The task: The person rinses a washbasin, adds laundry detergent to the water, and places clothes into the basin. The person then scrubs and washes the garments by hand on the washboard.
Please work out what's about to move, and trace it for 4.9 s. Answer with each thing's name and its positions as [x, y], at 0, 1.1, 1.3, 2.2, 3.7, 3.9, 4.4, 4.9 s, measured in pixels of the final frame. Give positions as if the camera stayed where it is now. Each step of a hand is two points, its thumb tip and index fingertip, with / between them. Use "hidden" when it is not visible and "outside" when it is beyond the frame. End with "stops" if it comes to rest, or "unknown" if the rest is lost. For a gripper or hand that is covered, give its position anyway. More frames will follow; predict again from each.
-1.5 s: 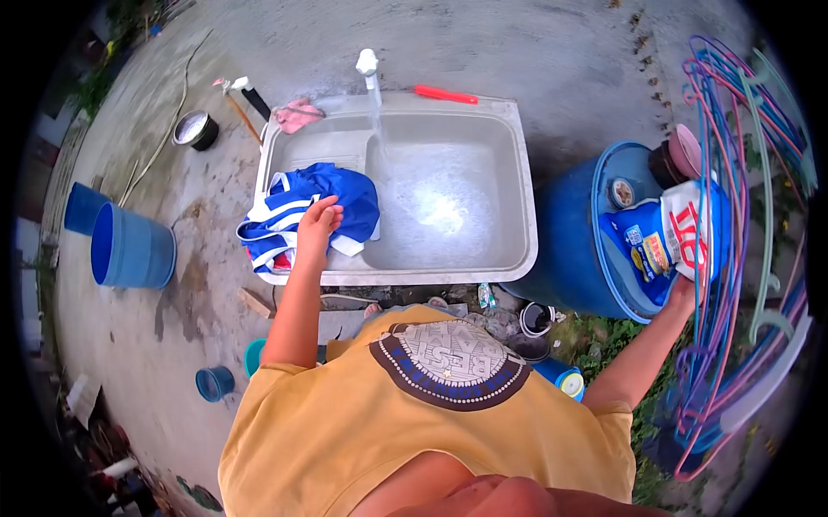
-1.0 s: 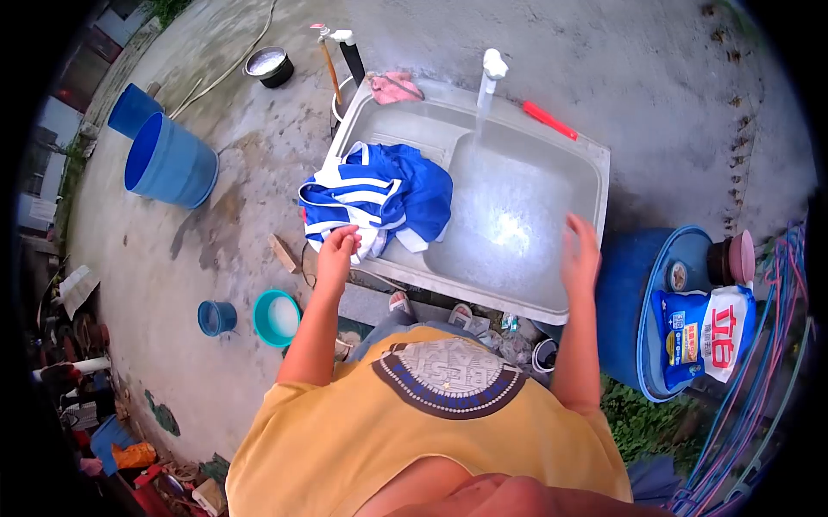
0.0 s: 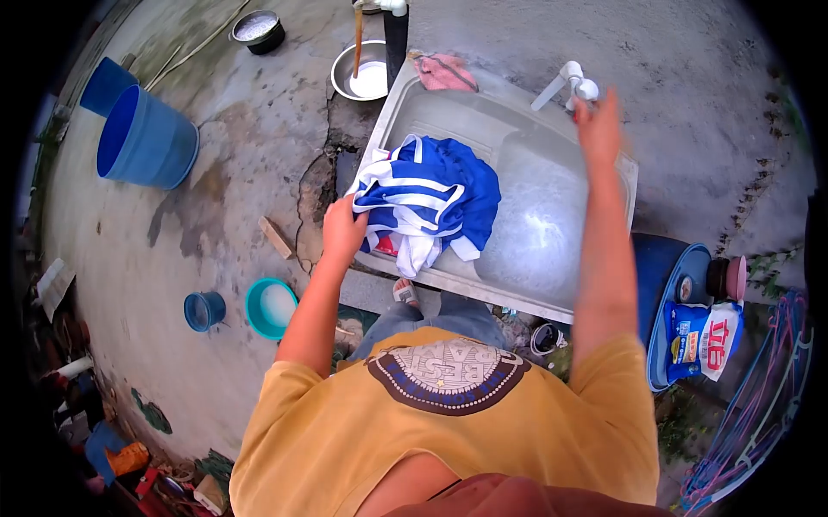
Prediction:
blue jersey with white trim: [431, 194] [554, 204] [558, 205] [544, 199] [521, 313] stops
blue and white sleeved shirt: [424, 251] [424, 251] [424, 251] [424, 251] [487, 215] [488, 210] [576, 220] [526, 247]
left hand: [367, 213]/[356, 190] [498, 188]/[509, 171] [525, 228]/[537, 202] [523, 229]/[518, 217] [450, 242]/[447, 196] [422, 226]/[426, 218] [392, 213]/[397, 205] [568, 234]/[553, 196]
right hand: [577, 97]/[600, 91] [527, 206]/[540, 186] [517, 212]/[521, 194] [533, 219]/[539, 205] [533, 208]/[538, 184] [552, 202]/[559, 179] [671, 207]/[677, 183] [608, 244]/[589, 213]

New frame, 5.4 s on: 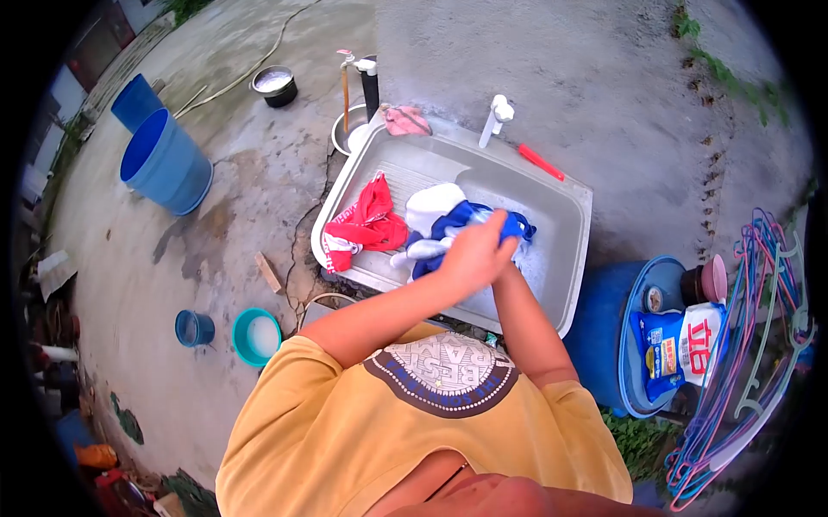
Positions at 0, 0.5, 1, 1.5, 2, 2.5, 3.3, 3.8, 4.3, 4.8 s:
blue and white sleeved shirt: [446, 229] [470, 256] [483, 247] [492, 276] [481, 270] [508, 239] [466, 246] [485, 243] [479, 247] [490, 275]
left hand: [511, 240]/[500, 227] [500, 235]/[495, 228] [553, 279]/[550, 270] [502, 239]/[484, 259] [511, 242]/[507, 259] [435, 259]/[435, 229] [479, 234]/[484, 223] [503, 273]/[493, 243] [490, 247]/[480, 243] [553, 319]/[540, 312]
right hand: [461, 219]/[453, 217] [472, 221]/[462, 221] [477, 233]/[463, 235] [500, 226]/[487, 223] [465, 246]/[453, 244] [605, 220]/[597, 201] [526, 256]/[518, 250] [483, 241]/[472, 236] [471, 265]/[463, 257] [506, 280]/[494, 270]

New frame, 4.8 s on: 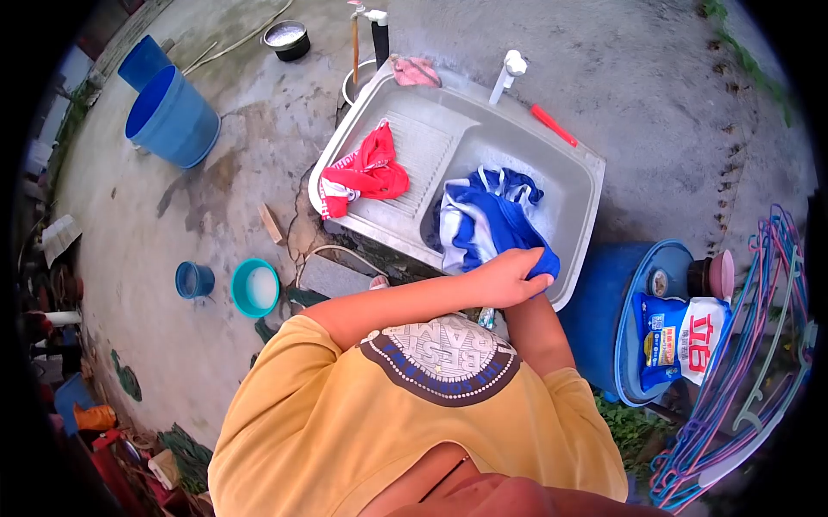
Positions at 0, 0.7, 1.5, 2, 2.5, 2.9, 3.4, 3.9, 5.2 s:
blue and white sleeved shirt: [489, 230] [476, 218] [500, 217] [479, 215] [472, 226] [471, 230] [457, 233] stops
red garment with white trim: [365, 172] [365, 172] [409, 166] [521, 222] [519, 197] [518, 202] [506, 225] stops
left hand: [551, 282]/[538, 273] [441, 173]/[445, 175] [416, 205]/[416, 191] [497, 233]/[502, 197] [495, 223]/[496, 191] [496, 216]/[495, 195] [369, 244]/[365, 230] [322, 408]/[319, 408] [327, 400]/[329, 403]
right hand: [506, 238]/[494, 227] [526, 236]/[520, 227] [477, 219]/[482, 208] [526, 217]/[543, 204] [497, 200]/[507, 186] [498, 203]/[508, 189] [466, 198]/[472, 184] [314, 223]/[293, 208] [319, 219]/[312, 215]

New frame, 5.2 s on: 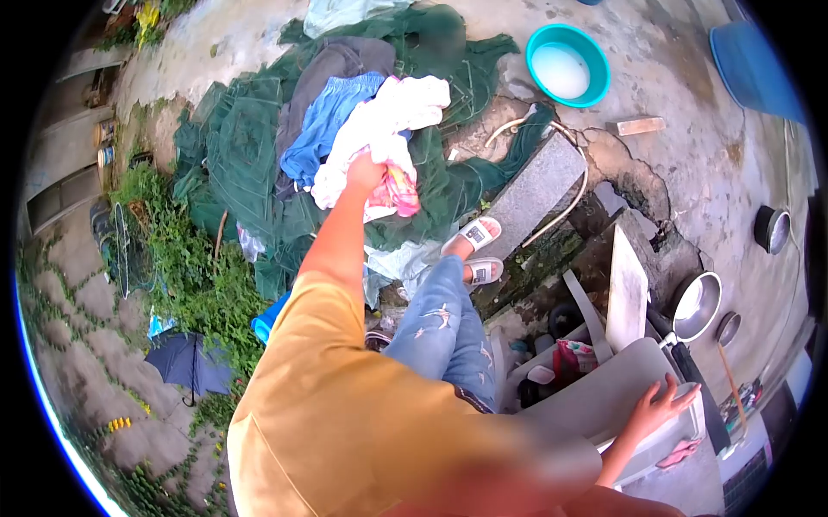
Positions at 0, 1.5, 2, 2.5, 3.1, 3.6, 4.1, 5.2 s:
pink floral garment: [384, 142] outside outside outside outside outside outside [544, 453]
left hand: [386, 165]/[379, 159] outside unknown
right hand: [664, 384]/[673, 376] outside outside outside outside outside outside [519, 457]/[524, 459]

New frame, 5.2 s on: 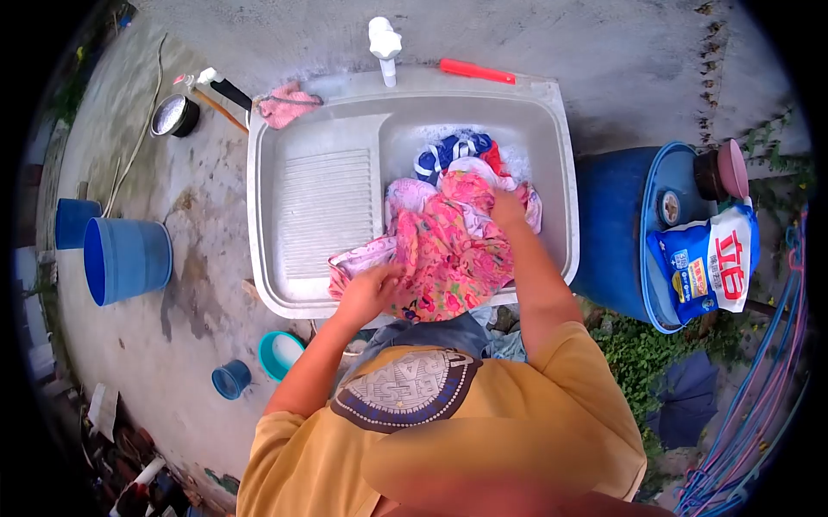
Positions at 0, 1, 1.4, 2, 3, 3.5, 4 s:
pink floral garment: [440, 252] [477, 213] [478, 228] [458, 239] [424, 250] [430, 239] [429, 230]
left hand: [393, 284]/[397, 270] [366, 198]/[387, 187] [409, 214]/[403, 198] [384, 223]/[399, 211] [359, 227]/[377, 210] [347, 215]/[368, 212] [325, 180]/[339, 191]
right hand: [493, 205]/[494, 189] [598, 160]/[585, 137] [587, 200]/[569, 157] [568, 204]/[585, 184] [482, 208]/[480, 207] [520, 171]/[511, 174] [563, 143]/[557, 147]

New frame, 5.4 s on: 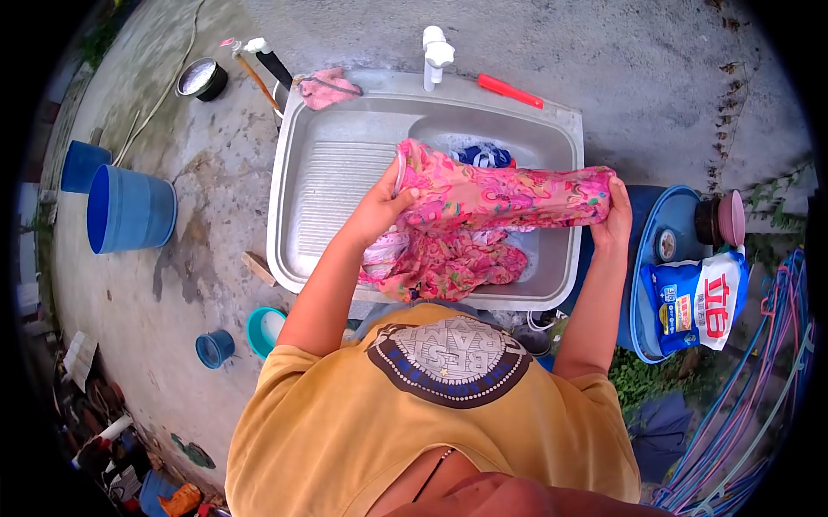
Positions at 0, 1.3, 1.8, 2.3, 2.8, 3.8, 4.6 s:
blue jersey with white trim: [483, 156] [483, 156] [483, 156] [483, 156] [436, 187] [440, 201] [440, 201]
pink floral garment: [472, 211] [470, 226] [470, 214] [465, 236] [465, 243] [448, 254] [448, 254]
left hand: [420, 192]/[413, 152] [481, 194]/[482, 169] [461, 219]/[454, 187] [462, 262]/[465, 258] [440, 237]/[422, 206] [304, 194]/[302, 195] [319, 198]/[322, 194]
right hand: [613, 178]/[607, 175] [488, 180]/[495, 165] [478, 216]/[494, 187] [506, 261]/[503, 250] [448, 195]/[448, 179] [451, 208]/[463, 190] [452, 207]/[463, 189]

